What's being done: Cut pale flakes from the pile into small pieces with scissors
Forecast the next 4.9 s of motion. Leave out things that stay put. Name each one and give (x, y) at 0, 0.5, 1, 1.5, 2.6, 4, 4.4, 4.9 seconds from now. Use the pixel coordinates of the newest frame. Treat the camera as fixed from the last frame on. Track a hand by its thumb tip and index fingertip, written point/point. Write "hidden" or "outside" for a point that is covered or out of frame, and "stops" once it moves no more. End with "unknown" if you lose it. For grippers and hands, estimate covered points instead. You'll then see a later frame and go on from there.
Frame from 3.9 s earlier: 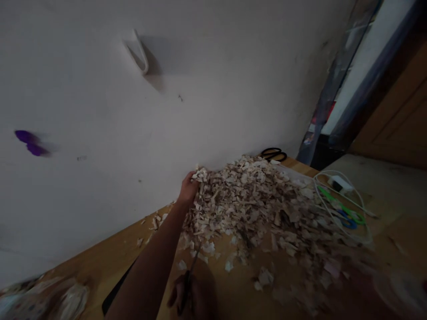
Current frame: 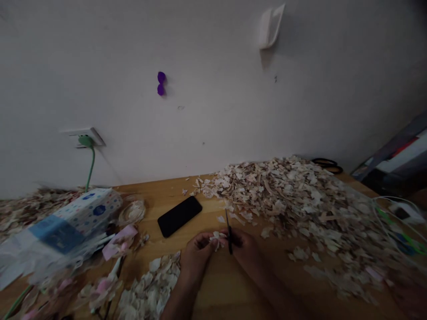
black-handled scissors: (230, 235) (236, 226) (233, 231) (225, 240) (215, 247) stops
pale flake: (218, 238) (207, 233) (216, 237) (198, 229) stops
pale flake: hidden (223, 224) (208, 223) stops
left hand: (218, 240)/(218, 239) (210, 233)/(206, 228) (217, 238)/(215, 240) (206, 234)/(198, 229) (202, 232)/(199, 236) stops
right hand: (219, 240)/(219, 232) (227, 231)/(227, 227) (224, 234)/(224, 236) (223, 249)/(217, 241) (216, 257)/(216, 254) (219, 258)/(215, 254) stops

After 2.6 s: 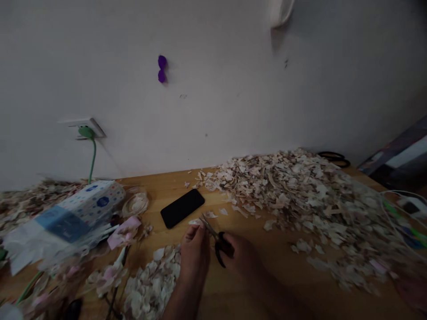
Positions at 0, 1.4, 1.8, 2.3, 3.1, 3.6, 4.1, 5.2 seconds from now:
pale flake: (196, 222) (197, 220) (198, 220) (199, 221) (200, 221) (202, 221) (203, 222) (206, 223)

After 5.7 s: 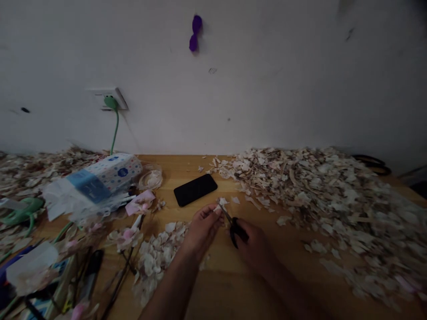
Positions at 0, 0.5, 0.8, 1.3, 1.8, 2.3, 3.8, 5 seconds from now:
pale flake: (220, 205) (220, 206) (219, 208) (220, 208) (218, 209) (218, 208) (214, 211) (213, 212)

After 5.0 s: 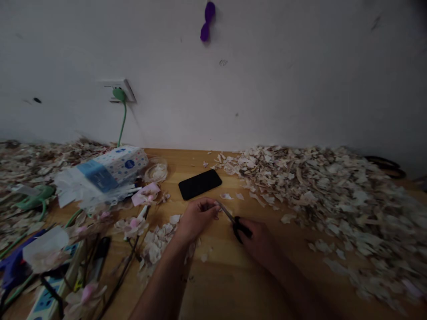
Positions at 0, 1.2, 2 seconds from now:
black-handled scissors: (234, 221) (226, 226) (225, 226)
left hand: (223, 207)/(219, 207) (211, 207)/(206, 207) (214, 211)/(208, 209)
right hand: (235, 227)/(233, 230) (224, 236)/(227, 234) (226, 237)/(227, 235)

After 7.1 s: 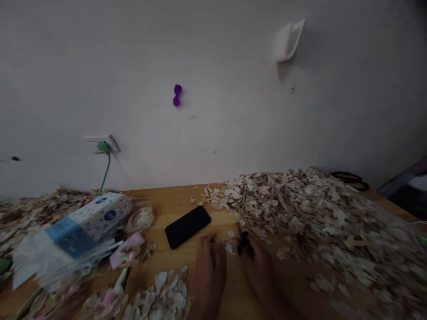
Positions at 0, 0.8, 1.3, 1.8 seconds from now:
black-handled scissors: (242, 240) (233, 244) stops
pale flake: (229, 248) (223, 240) (227, 243) (207, 238)
left hand: (219, 247)/(218, 236) (217, 242)/(217, 240) (227, 247)/(226, 247) (212, 239)/(210, 242)
right hand: (241, 245)/(237, 238) (233, 253)/(227, 247) (236, 254)/(231, 253) (236, 252)/(230, 250)

